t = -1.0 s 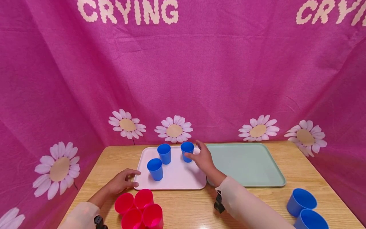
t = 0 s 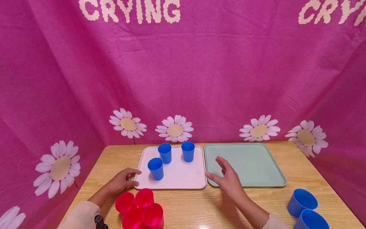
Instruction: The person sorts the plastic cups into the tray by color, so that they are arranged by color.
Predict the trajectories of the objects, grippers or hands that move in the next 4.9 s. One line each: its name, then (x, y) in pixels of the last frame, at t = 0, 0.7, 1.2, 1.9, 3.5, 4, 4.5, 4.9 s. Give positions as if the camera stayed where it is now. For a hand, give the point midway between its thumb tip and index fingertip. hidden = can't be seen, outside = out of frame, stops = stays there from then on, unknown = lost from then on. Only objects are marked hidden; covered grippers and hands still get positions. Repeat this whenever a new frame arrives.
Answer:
blue plastic cup: (312, 221) (312, 221) (312, 221) (312, 221) (313, 221) (314, 220) (299, 217) (273, 207)
right hand: (213, 162) (241, 175) (273, 184) (309, 199) (306, 205) (306, 204) (289, 200) (264, 189)

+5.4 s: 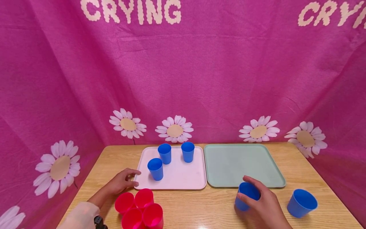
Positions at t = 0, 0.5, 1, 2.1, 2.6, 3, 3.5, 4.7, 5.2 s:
blue plastic cup: (247, 195) (220, 184) (196, 177) (174, 170) stops
right hand: (238, 180) (215, 172) (191, 167) (173, 160) (174, 159) (180, 160) (193, 165) (242, 172) (272, 175)

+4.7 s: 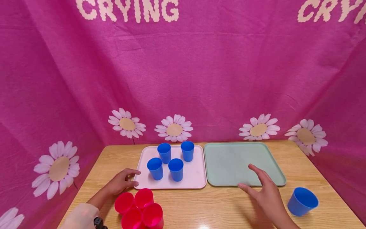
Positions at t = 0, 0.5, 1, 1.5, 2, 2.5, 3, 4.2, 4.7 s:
blue plastic cup: (303, 202) (303, 202) (303, 202) (303, 202) (301, 198) (289, 193) (271, 187) (216, 172) (200, 169)
right hand: (242, 171) (272, 174) (294, 178) (294, 185) (293, 188) (281, 182) (263, 174) (212, 163) (196, 160)

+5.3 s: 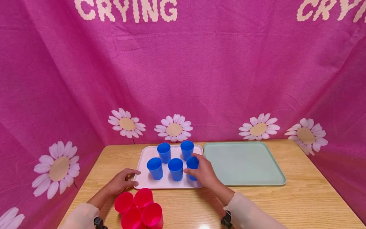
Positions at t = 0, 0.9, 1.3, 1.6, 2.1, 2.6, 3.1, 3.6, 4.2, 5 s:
left hand: (144, 175) (144, 175) (144, 175) (144, 175) (144, 175) (144, 175) (144, 175) (142, 174) (129, 181) (133, 194)
right hand: (190, 159) (191, 158) (199, 157) (211, 159) (235, 163) (264, 166) (276, 169) (276, 173) stops

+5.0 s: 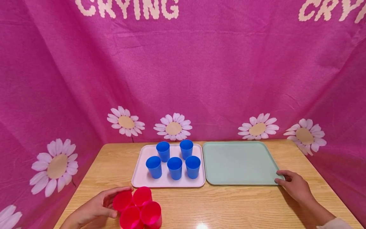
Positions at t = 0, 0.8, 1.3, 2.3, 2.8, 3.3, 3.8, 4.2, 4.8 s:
red plastic cup: (123, 202) (121, 196) (134, 170) (199, 139) (218, 137) (223, 138) (222, 141) (221, 142) (222, 145)
left hand: (132, 193) (129, 187) (140, 163) (202, 132) (219, 130) (223, 134) (222, 138) (220, 139) (220, 133)

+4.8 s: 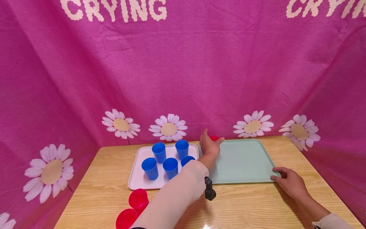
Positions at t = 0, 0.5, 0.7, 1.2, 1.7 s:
left hand: (215, 132) (216, 129) (216, 130) (207, 137) (187, 148)

